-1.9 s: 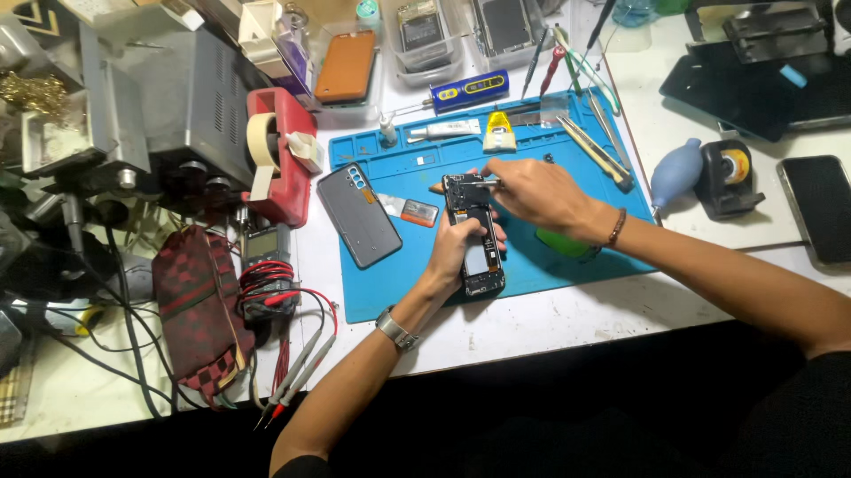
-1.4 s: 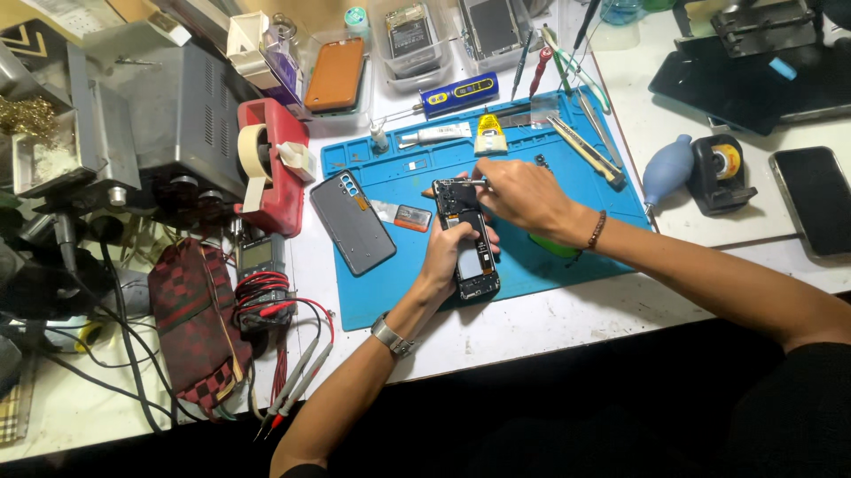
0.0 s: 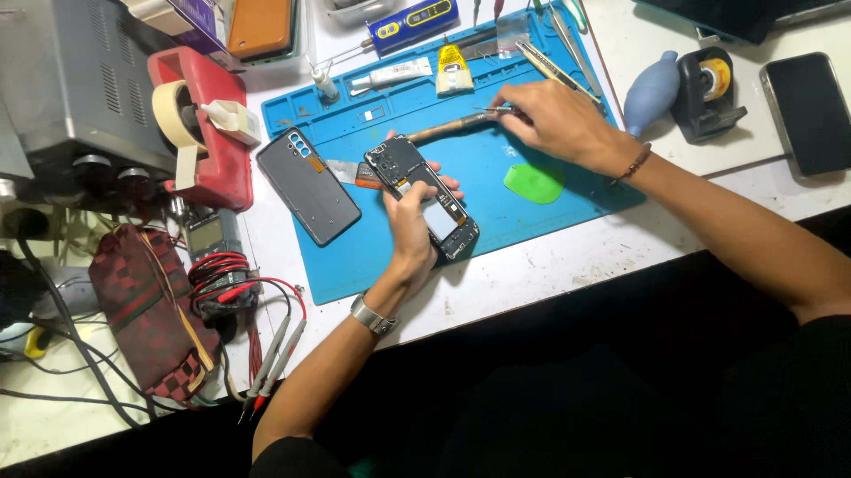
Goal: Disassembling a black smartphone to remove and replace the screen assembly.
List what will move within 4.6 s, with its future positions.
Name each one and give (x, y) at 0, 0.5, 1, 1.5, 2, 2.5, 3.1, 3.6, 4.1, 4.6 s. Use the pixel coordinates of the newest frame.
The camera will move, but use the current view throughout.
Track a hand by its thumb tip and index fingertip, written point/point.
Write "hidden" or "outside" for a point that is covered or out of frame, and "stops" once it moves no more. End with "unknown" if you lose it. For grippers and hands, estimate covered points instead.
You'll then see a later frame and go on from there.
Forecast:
opened black smartphone: (422, 197) (422, 195) (422, 196) (446, 222) (446, 219) (426, 188) (433, 188) stops
silver precision screwdriver: (497, 112) (528, 153) (448, 135) (453, 123) (459, 111) (464, 98) (505, 147) (494, 142) stops
black motherboard cover plate: (398, 162) (401, 160) (402, 157) (407, 153) (413, 149) (419, 144) (424, 146) (422, 145) (426, 143) (428, 142)
left hand: (432, 188)/(390, 137) (435, 183)/(439, 154) (433, 184)/(438, 160) (434, 189)/(421, 164) (462, 191)/(448, 171) (389, 144)/(460, 154) (399, 139)/(455, 148) (394, 140)/(420, 114) (407, 143)/(420, 115) (413, 141)/(441, 124)
right hand: (498, 118)/(497, 112) (533, 161)/(523, 148) (444, 145)/(429, 123) (301, 166)/(300, 168) (329, 165)/(308, 138) (462, 115)/(457, 105) (499, 160)/(493, 148) (488, 153)/(483, 144) (474, 125)/(528, 170) (481, 146)/(503, 136)

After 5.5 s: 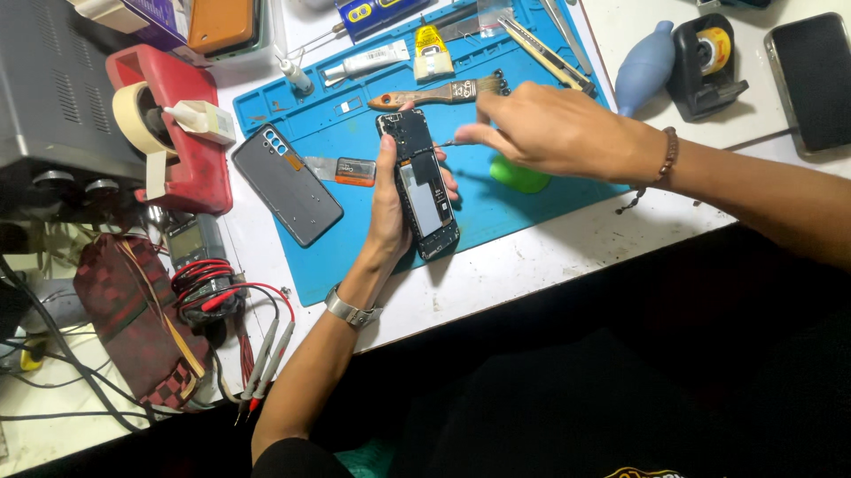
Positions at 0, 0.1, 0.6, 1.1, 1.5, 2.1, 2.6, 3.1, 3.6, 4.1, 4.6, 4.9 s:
opened black smartphone: (419, 183) (424, 183) (418, 183) (418, 187) (412, 187) (406, 191) (404, 192) (423, 211) (426, 199) (419, 196) (408, 184) (416, 175)
silver precision screwdriver: (459, 142) (469, 140) (478, 133) (466, 143) (473, 148) (441, 112) (423, 144) hidden hidden hidden (464, 86) (486, 110)
black motherboard cover plate: (407, 137) (412, 136) (406, 138) (406, 141) (399, 143) (386, 149) (382, 149) hidden hidden hidden (394, 140) (407, 129)
left hand: (384, 138)/(405, 104) (391, 138)/(449, 154) (379, 136)/(407, 105) (378, 138)/(438, 139) (362, 131)/(439, 150) (357, 146)/(429, 164) (355, 149)/(423, 163) (383, 156)/(435, 169) (389, 160)/(436, 163) (387, 168)/(436, 160) (367, 135)/(435, 154) (378, 125)/(443, 131)
right hand: (461, 140)/(498, 131) (472, 131)/(528, 146) (466, 158)/(475, 112) (464, 135)/(515, 146) (493, 156)/(468, 131) (446, 126)/(450, 110) (436, 146)/(437, 133) (309, 156)/(317, 142) (288, 169)/(284, 166) (282, 163)/(286, 161) (460, 98)/(438, 82) (488, 117)/(471, 77)

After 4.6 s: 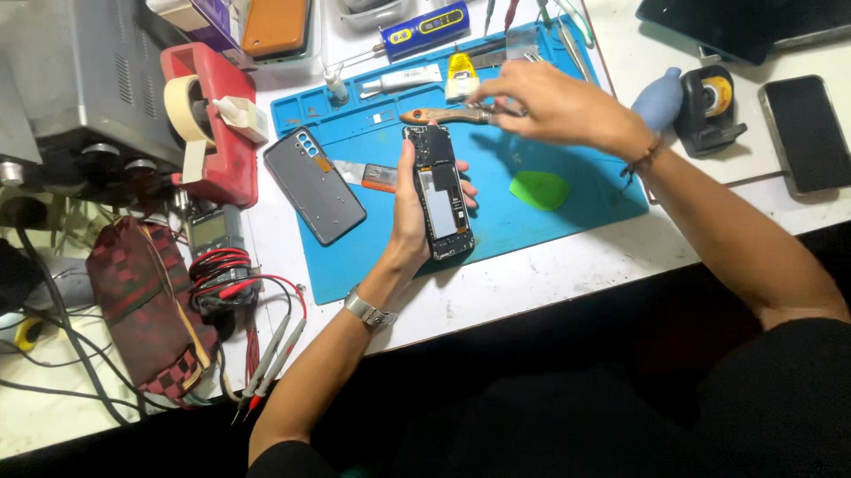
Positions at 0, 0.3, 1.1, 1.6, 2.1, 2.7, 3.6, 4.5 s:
opened black smartphone: (439, 191) (449, 183) (481, 168) (483, 173) (474, 175) (467, 182) stops
silver precision screwdriver: (497, 108) (514, 132) hidden hidden hidden hidden hidden (525, 133)
black motherboard cover plate: (431, 149) (445, 139) hidden hidden hidden hidden hidden (458, 135)
left hand: (407, 142)/(466, 166) (420, 133)/(476, 145) (506, 212)/(486, 122) (515, 211)/(510, 133) (515, 211)/(515, 139) (516, 213)/(518, 144) (515, 213)/(518, 143) (411, 142)/(493, 143)
right hand: (493, 118)/(473, 103) (515, 138)/(503, 101) (518, 117)/(489, 125) (517, 134)/(488, 138) (524, 142)/(488, 139) (520, 150)/(491, 139) (519, 150)/(508, 134) (477, 153)/(483, 96)

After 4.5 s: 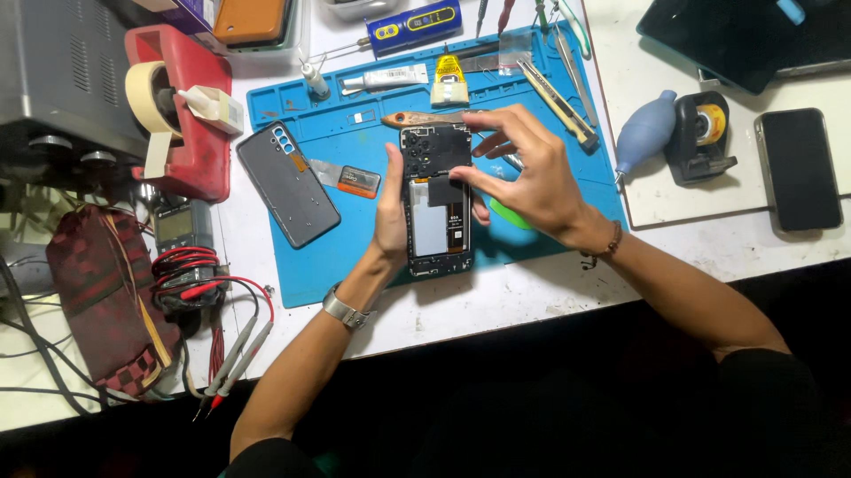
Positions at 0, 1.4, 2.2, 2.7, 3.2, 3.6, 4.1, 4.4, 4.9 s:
opened black smartphone: (437, 199) (420, 190) (423, 188) (422, 189) stops
silver precision screwdriver: (505, 157) (475, 148) (475, 143) (453, 140) (448, 150) (439, 152) (449, 149) (455, 147) (457, 145)
black motherboard cover plate: (436, 153) (418, 147) stops
left hand: (386, 156)/(472, 163) (384, 135)/(413, 104) (387, 134)/(419, 106) (389, 132)/(419, 106) (395, 142)/(423, 113) (396, 144)/(425, 116) (390, 141)/(423, 117) stops
right hand: (455, 173)/(464, 114) (461, 158)/(462, 152) (460, 153)/(456, 145) (448, 137)/(481, 163) (464, 141)/(485, 175) (447, 150)/(497, 159) (459, 127)/(490, 160) (447, 149)/(476, 136) (461, 164)/(464, 122)

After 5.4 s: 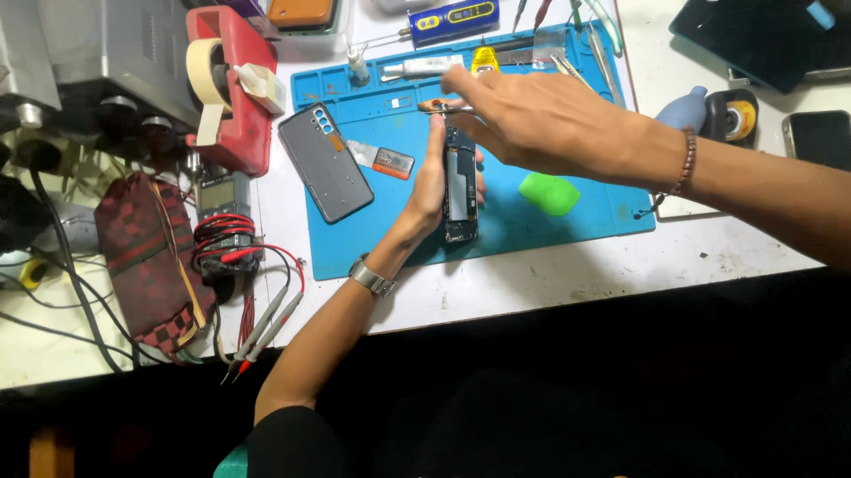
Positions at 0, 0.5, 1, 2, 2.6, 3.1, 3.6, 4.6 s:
opened black smartphone: (460, 183) (461, 196) (455, 168) (465, 169) (471, 170) (468, 169) (466, 179) (450, 137)
silver precision screwdriver: (461, 110) (483, 99) (503, 89) (523, 104) (536, 101) (528, 97) (530, 99) hidden
black motherboard cover plate: (459, 128) (457, 126) (456, 124) (472, 127) (482, 127) (478, 127) (473, 136) hidden
left hand: (434, 117)/(482, 162) (444, 146)/(481, 159) (428, 113)/(463, 94) (443, 111)/(500, 156) (457, 112)/(507, 144) (452, 111)/(504, 148) (475, 171)/(487, 108) (454, 162)/(457, 91)
right hand: (455, 125)/(465, 97) (345, 139)/(356, 139) (465, 106)/(473, 89) (483, 148)/(496, 108) (497, 121)/(515, 111) (494, 119)/(508, 111) (487, 126)/(496, 114) (480, 124)/(457, 113)

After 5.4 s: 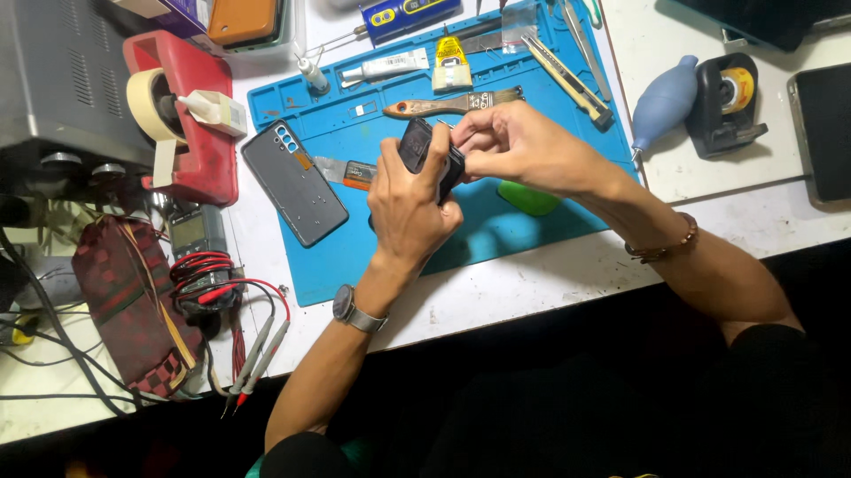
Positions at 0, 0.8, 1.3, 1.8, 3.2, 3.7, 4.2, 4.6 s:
opened black smartphone: (428, 157) (427, 158) (411, 160) (413, 192) (421, 202) (428, 207) (427, 207) (431, 176)
silver precision screwdriver: (452, 129) (456, 127) (451, 111) (483, 148) (479, 168) stops
black motherboard cover plate: hidden hidden hidden (405, 141) (430, 155) (401, 116) (270, 175) (191, 217)
left hand: (442, 199)/(444, 126) (439, 195)/(444, 124) (417, 186)/(405, 109) (413, 188)/(431, 132) (417, 208)/(444, 122) (414, 154)/(456, 162) (395, 144)/(453, 141) (401, 130)/(445, 103)
right hand: (464, 165)/(444, 157) (456, 172)/(444, 154) (470, 144)/(434, 126) (481, 128)/(461, 121) (464, 140)/(462, 131) (454, 100)/(457, 89) (300, 147)/(304, 150) (626, 416)/(350, 305)

